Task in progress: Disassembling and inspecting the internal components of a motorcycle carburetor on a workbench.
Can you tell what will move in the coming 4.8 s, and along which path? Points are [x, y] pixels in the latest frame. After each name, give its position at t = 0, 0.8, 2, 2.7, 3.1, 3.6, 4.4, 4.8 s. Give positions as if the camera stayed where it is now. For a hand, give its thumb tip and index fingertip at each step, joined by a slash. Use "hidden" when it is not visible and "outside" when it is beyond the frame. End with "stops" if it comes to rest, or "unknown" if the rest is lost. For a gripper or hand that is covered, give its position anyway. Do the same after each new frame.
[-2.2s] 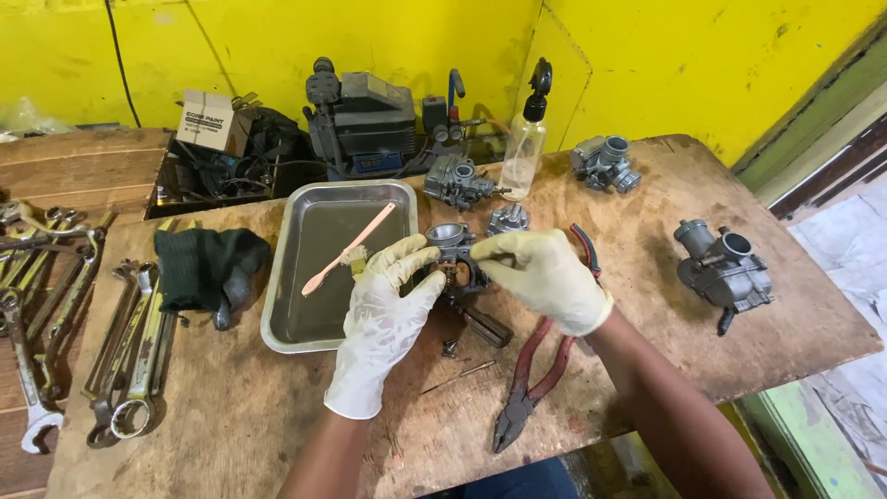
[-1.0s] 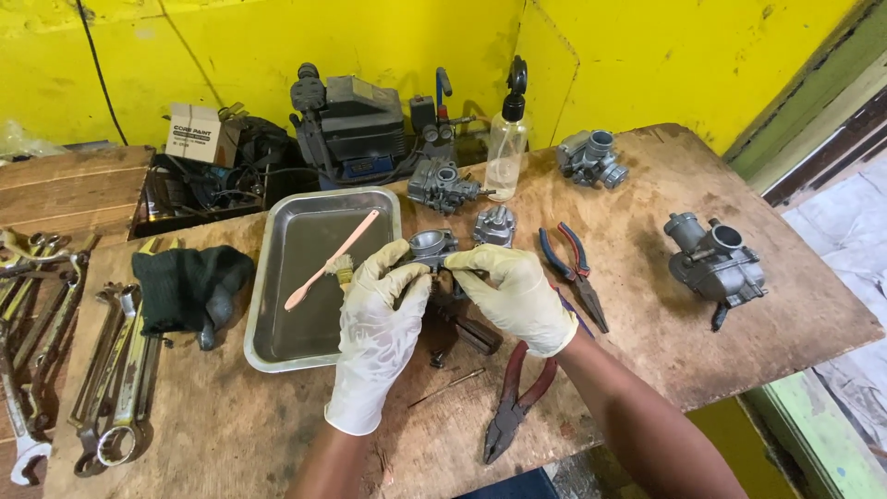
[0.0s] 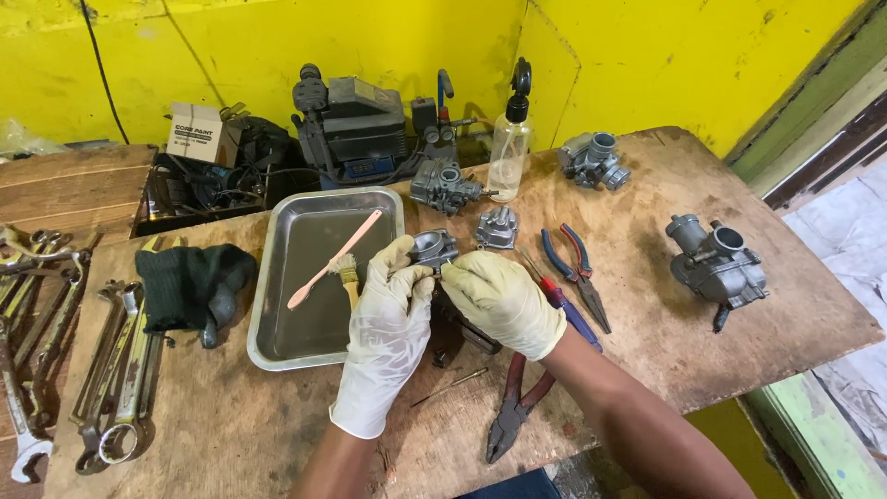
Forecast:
left hand: [429, 279]/[427, 272] [434, 282]/[432, 261] [437, 301]/[425, 247] [431, 312]/[428, 258] [443, 293]/[417, 240] [444, 303]/[421, 244] [438, 324]/[427, 264] [441, 301]/[426, 255]
right hand: [448, 278]/[444, 274] [445, 283]/[445, 279] [468, 271]/[454, 260] [458, 268]/[445, 259] [455, 268]/[446, 257] stops

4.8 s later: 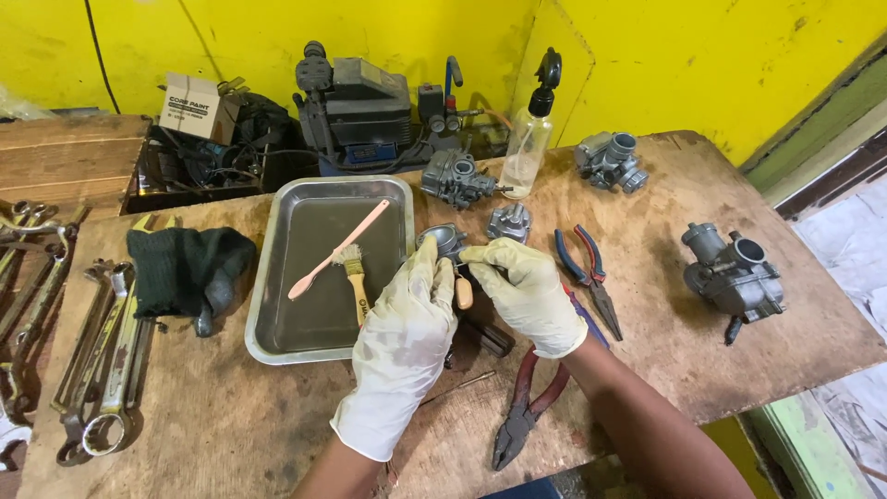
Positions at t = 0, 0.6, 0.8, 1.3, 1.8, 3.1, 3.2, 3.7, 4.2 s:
left hand: [453, 300]/[441, 252] [444, 273]/[427, 244] [442, 277]/[425, 247] [454, 289]/[429, 245] [451, 276]/[430, 240] [435, 295]/[447, 261] stops
right hand: [466, 264]/[465, 261] [466, 267]/[462, 261] [463, 291]/[460, 261] [451, 317]/[459, 264] [460, 313]/[460, 262] [481, 263]/[475, 260] [482, 264]/[475, 260] [479, 274]/[469, 273] [480, 275]/[470, 276]

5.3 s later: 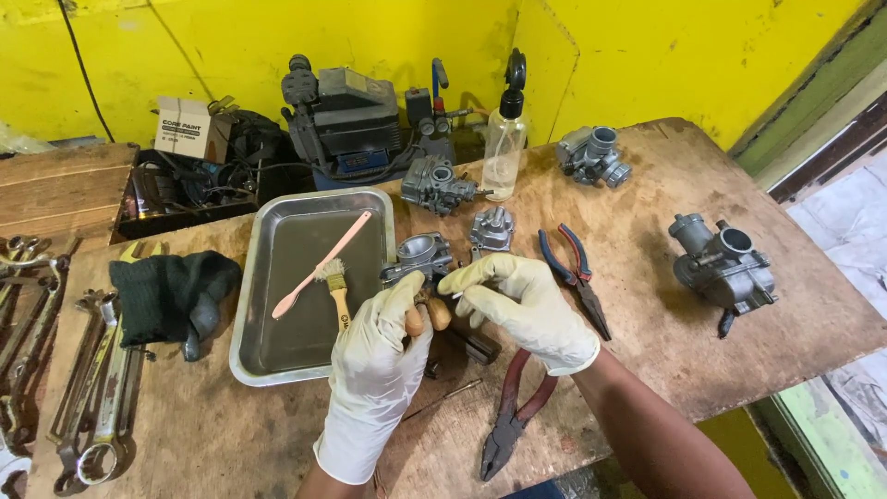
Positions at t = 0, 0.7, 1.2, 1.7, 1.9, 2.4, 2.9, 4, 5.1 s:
tan twin-lobed carburetor float: [427, 315] [429, 312] [429, 311] [431, 307] [432, 304] [444, 317] [440, 326] [445, 323] [423, 301]
thin metal float pivot pin: [456, 295] [451, 318] hidden hidden hidden hidden hidden hidden [444, 285]
left hand: [418, 300]/[416, 277] [409, 306]/[415, 279] [415, 304]/[400, 273] [413, 301]/[410, 279] [420, 307]/[416, 282] [446, 317]/[431, 320] [435, 320]/[437, 296] [434, 321]/[437, 295] [422, 311]/[407, 306]
right hand: [464, 292]/[455, 291] [458, 311]/[452, 313] [459, 319]/[455, 324] [459, 320]/[459, 326] [459, 311]/[462, 317] [468, 302]/[462, 306] [455, 317]/[458, 323] [452, 309]/[453, 312] [449, 285]/[450, 281]

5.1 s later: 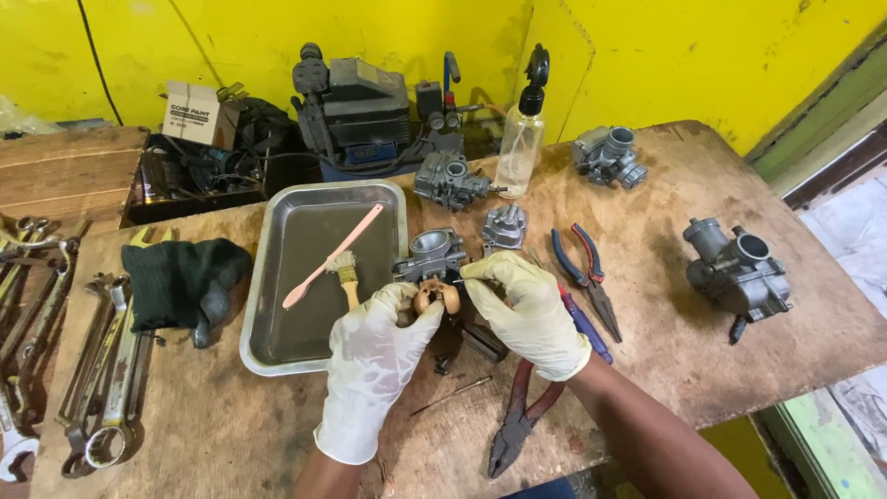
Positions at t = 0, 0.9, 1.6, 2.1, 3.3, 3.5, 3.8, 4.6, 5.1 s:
left hand: [435, 306]/[420, 301] [441, 311]/[418, 279] [437, 311]/[422, 321] [440, 309]/[420, 307] [435, 302]/[411, 281] [432, 304]/[410, 281] [430, 301]/[410, 279] [432, 301]/[419, 282] [436, 309]/[416, 269]
right hand: [464, 281]/[465, 277] [467, 280]/[462, 270] [466, 282]/[461, 273] [468, 280]/[462, 272] [456, 275]/[458, 273] [456, 274]/[458, 272] [458, 276]/[457, 273] [443, 307]/[455, 273] [445, 301]/[455, 272]

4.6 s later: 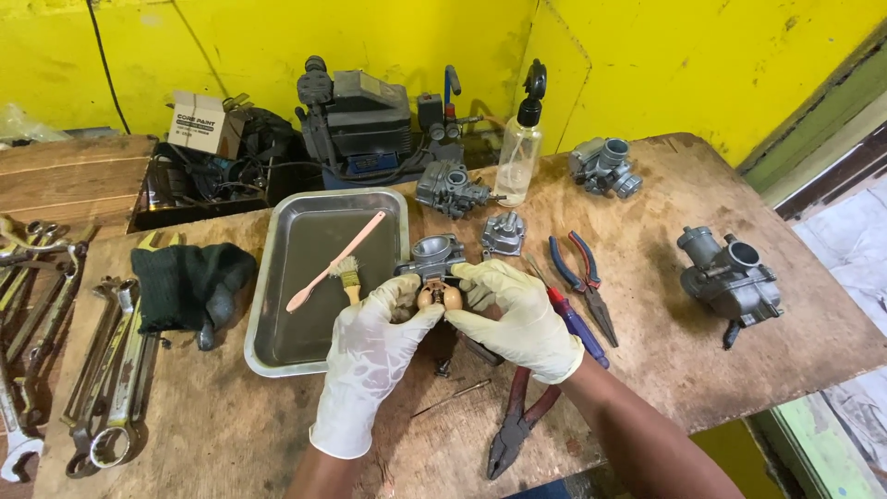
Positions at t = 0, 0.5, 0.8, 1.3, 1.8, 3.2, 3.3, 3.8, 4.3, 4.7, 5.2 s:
thin metal float pivot pin: hidden hidden [450, 278] [449, 277] [446, 276] [438, 278] stops
left hand: [432, 302]/[419, 285] [436, 310]/[416, 272] [439, 309]/[421, 275] [435, 309]/[414, 267] [431, 304]/[411, 260] [416, 291]/[410, 262] [416, 289]/[411, 260] [422, 281]/[415, 258] [420, 277]/[416, 258] stops
right hand: [443, 307]/[454, 274] [444, 302]/[454, 274] [459, 282]/[454, 275] [461, 274]/[459, 267] [451, 275]/[451, 273] [446, 274]/[446, 275] [446, 274]/[444, 274] [449, 267]/[447, 269] [447, 267]/[441, 272] [445, 272]/[442, 276] [442, 273]/[443, 275]

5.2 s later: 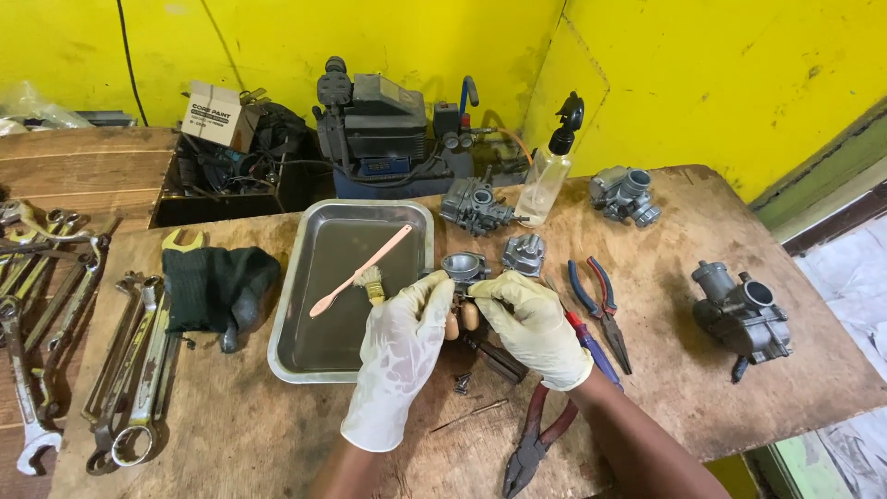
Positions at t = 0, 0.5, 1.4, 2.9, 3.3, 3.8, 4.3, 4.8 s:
tan twin-lobed carburetor float: [462, 317] [452, 317] [442, 310] [458, 320] [451, 324] [449, 322] [468, 318] [496, 284]
left hand: [454, 293]/[452, 278] [461, 326]/[443, 285] [449, 316]/[433, 285] [464, 328]/[446, 294] [410, 294]/[406, 278] [431, 307]/[430, 291] [423, 296]/[424, 286] [424, 300]/[425, 288]
right hand: [475, 296]/[477, 299] [469, 298]/[477, 292] [489, 305]/[487, 307] [463, 335]/[464, 309] [456, 337]/[459, 316] [451, 333]/[456, 314] [478, 314]/[473, 290] [518, 297]/[492, 303]

